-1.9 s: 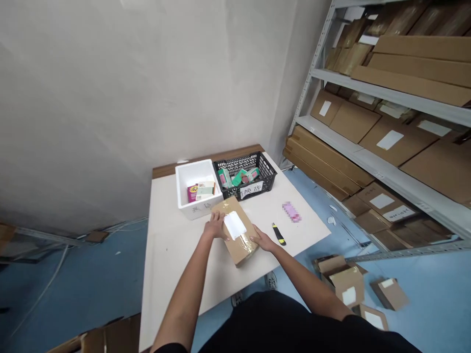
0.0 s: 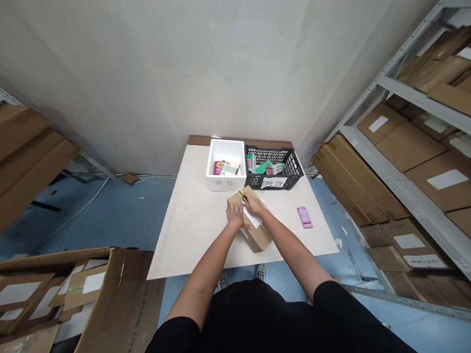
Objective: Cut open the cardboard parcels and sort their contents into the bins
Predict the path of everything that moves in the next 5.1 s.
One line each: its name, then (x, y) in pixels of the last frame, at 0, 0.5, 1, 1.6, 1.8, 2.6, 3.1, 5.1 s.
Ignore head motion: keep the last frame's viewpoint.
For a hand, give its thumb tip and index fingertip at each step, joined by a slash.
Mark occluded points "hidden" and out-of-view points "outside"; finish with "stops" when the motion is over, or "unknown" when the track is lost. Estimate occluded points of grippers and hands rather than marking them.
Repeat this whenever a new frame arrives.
taped cardboard parcel with white labels: (250, 223) (250, 220) (251, 221) (253, 216) stops
black and yellow utility knife: (244, 199) (245, 201) (262, 219) (287, 247) (292, 237) (286, 209) (284, 208) (271, 191)
left hand: (253, 227)/(242, 203) (255, 226)/(243, 204) (252, 228)/(242, 203) (252, 225)/(242, 202) (253, 224)/(242, 202) (260, 217)/(251, 206) (260, 216)/(252, 206) (243, 223)/(237, 219)

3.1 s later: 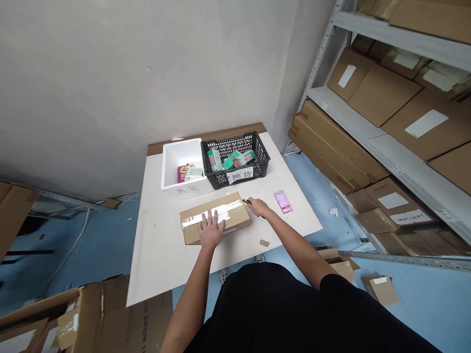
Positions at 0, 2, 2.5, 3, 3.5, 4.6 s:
black and yellow utility knife: (251, 204) (235, 188) (244, 221) (239, 189) (255, 205) (259, 209)
left hand: (223, 220)/(215, 210) (205, 234)/(201, 229) (219, 214)/(219, 203) (216, 228)/(207, 222) (226, 218)/(220, 208) (226, 217)/(219, 208)
right hand: (248, 204)/(247, 204) (229, 192)/(238, 185) (235, 227)/(245, 216) (234, 193)/(239, 183) (250, 203)/(247, 197) (252, 210)/(250, 205)

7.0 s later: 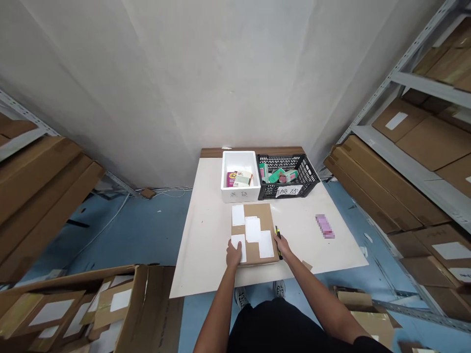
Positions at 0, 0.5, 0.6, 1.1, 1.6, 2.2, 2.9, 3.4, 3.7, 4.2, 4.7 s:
taped cardboard parcel with white labels: (254, 233) (246, 229) (244, 231) (245, 232) (249, 232) (249, 231) (252, 228) (268, 226) stops
black and yellow utility knife: (279, 242) (269, 237) (262, 239) (263, 236) (242, 209) (254, 227) (288, 240) (301, 216) (310, 226) (308, 232) (309, 240)
right hand: (274, 233)/(274, 237) (263, 226)/(262, 228) (254, 230)/(254, 232) (254, 229)/(256, 232) (240, 211)/(237, 202) (245, 232)/(245, 224) (280, 242)/(288, 230) (291, 216)/(299, 206) (305, 218)/(304, 218) (301, 226)/(302, 226) (301, 233)/(302, 233)

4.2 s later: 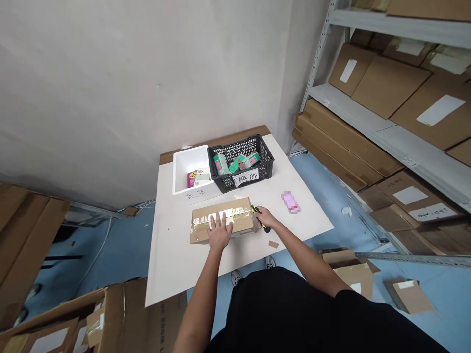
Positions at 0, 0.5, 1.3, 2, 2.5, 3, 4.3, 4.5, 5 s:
black and yellow utility knife: (261, 219) (260, 226) (261, 220) (264, 217) (265, 232) (243, 194) (264, 213) (261, 211) (257, 206)
left hand: (231, 223)/(224, 213) (231, 222)/(224, 213) (232, 224)/(225, 213) (232, 225)/(226, 214) (220, 214)/(217, 203) (215, 238)/(215, 231) (231, 224)/(223, 216) (231, 224)/(223, 215) unknown
right hand: (254, 214)/(254, 214) (252, 222)/(253, 222) (254, 226)/(254, 222) (255, 226)/(255, 223) (250, 227)/(258, 224) (230, 194)/(238, 187) (257, 208)/(254, 206) (253, 208)/(251, 206) (253, 207)/(251, 204)

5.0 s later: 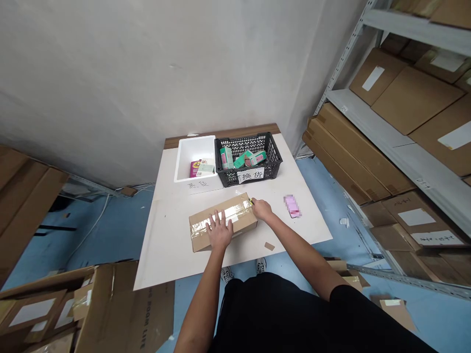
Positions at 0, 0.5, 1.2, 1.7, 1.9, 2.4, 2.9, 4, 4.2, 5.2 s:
taped cardboard parcel with white labels: (223, 222) (223, 222) (199, 229) (204, 228) (207, 226) (206, 225) (210, 228) (212, 235) (214, 229) (153, 235)
black and yellow utility knife: (257, 206) (258, 212) (276, 228) (274, 225) stops
blue children's book: hidden hidden hidden hidden hidden hidden hidden (208, 222) (207, 228) (240, 230)
clear plastic bag: hidden hidden hidden hidden hidden (205, 224) (205, 224) (204, 232) (203, 238) (233, 241)
right hand: (254, 207)/(252, 204) (255, 219)/(253, 214) (276, 226)/(278, 225) (233, 231)/(241, 218) (214, 225)/(231, 212) (215, 216)/(229, 200) (220, 224)/(229, 208) (199, 233)/(214, 215) (202, 232)/(210, 216) (230, 242)/(236, 231)

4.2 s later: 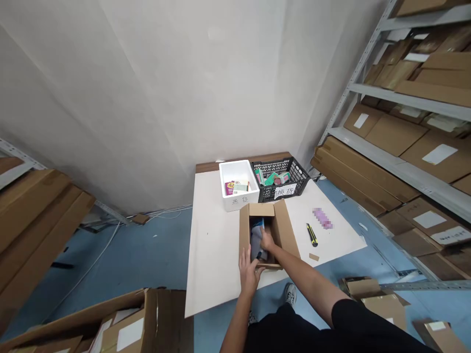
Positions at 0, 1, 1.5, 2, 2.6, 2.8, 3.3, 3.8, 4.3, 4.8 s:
taped cardboard parcel with white labels: (266, 236) (211, 243) (206, 246) stops
blue children's book: (258, 236) (284, 239) (285, 238) (284, 240) (289, 239) (291, 236) (299, 203) (305, 189) (283, 187) (281, 186)
clear plastic bag: (257, 245) (280, 249) (281, 246) (315, 246) (320, 251) stops
left hand: (262, 268)/(260, 266) (214, 272)/(213, 264) (269, 253)/(274, 247) (280, 247)/(274, 244) (286, 243)/(284, 242) (292, 237)/(287, 236) (296, 217)/(284, 206) (287, 200)/(276, 194) (289, 194)/(276, 182) (270, 197)/(262, 185)
right hand: (255, 240)/(257, 226) (277, 251)/(279, 242) (281, 248)/(278, 246) (307, 248)/(306, 235) (301, 261)/(290, 249) (298, 247)/(294, 238) (315, 208)/(308, 202) (314, 198)/(308, 190) (291, 199)/(286, 186) (295, 189)/(289, 182)

